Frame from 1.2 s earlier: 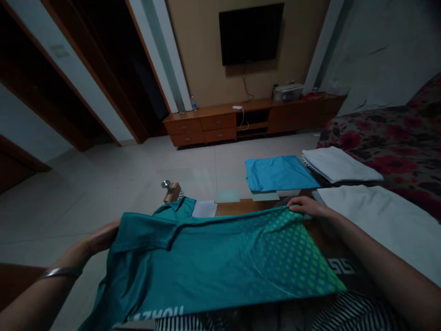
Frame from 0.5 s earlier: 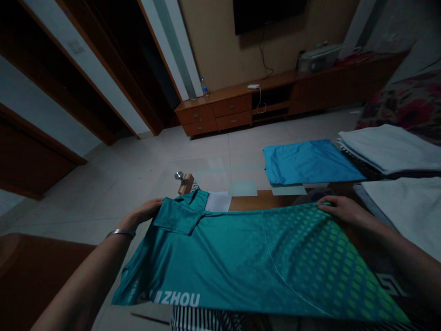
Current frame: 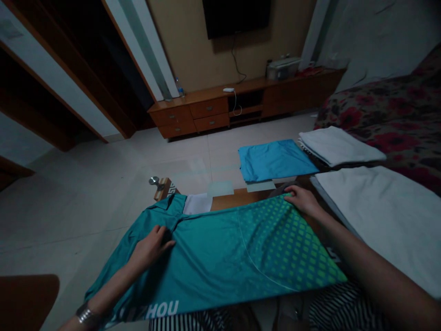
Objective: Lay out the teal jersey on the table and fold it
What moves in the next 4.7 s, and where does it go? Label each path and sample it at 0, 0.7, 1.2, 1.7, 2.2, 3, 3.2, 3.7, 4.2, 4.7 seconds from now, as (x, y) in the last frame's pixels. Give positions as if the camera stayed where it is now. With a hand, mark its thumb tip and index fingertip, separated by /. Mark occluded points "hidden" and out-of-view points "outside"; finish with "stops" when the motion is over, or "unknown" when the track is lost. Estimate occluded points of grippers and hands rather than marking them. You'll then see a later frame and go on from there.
teal jersey: (217, 256) (225, 257) stops
left hand: (172, 238)/(166, 236) (171, 198)/(179, 192) (158, 202)/(162, 202) (152, 211)/(157, 209) (153, 206)/(158, 201) (164, 211)/(162, 209) (168, 219)/(167, 218) (160, 192)/(159, 193) unknown

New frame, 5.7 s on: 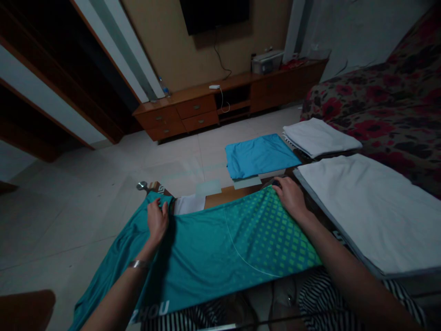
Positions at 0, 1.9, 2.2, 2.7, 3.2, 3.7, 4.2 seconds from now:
teal jersey: (210, 250) (201, 276) (202, 276) (206, 268) (204, 268) (196, 272) (193, 265)
left hand: (167, 204)/(163, 200) (88, 303)/(89, 303) (86, 298)/(82, 297) (82, 290)/(83, 290) (104, 256)/(106, 256) (107, 308)/(104, 285) (159, 253)/(158, 236)
right hand: (273, 188)/(272, 182) (295, 252)/(287, 239) (292, 251)/(284, 235) unknown

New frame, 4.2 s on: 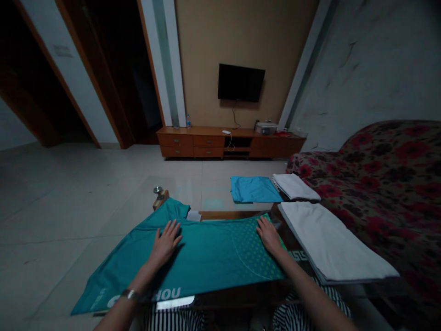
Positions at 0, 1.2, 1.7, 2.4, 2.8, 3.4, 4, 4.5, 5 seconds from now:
teal jersey: (201, 255) (205, 240) (202, 246) (201, 262) (203, 263) (207, 261) stops
left hand: (178, 239)/(179, 226) (182, 234)/(177, 224) (181, 233)/(175, 224) (155, 240)/(153, 236) (140, 252)/(141, 240) (132, 252)/(136, 244) (175, 242)/(163, 229) (184, 249)/(196, 241) (171, 271)/(169, 254)
right hand: (259, 229)/(259, 222) (166, 202)/(168, 201) (167, 210)/(169, 206) (159, 210)/(159, 208) (160, 228)/(154, 226) (176, 251)/(172, 253) (187, 228)/(183, 224) (185, 221)/(186, 221) unknown

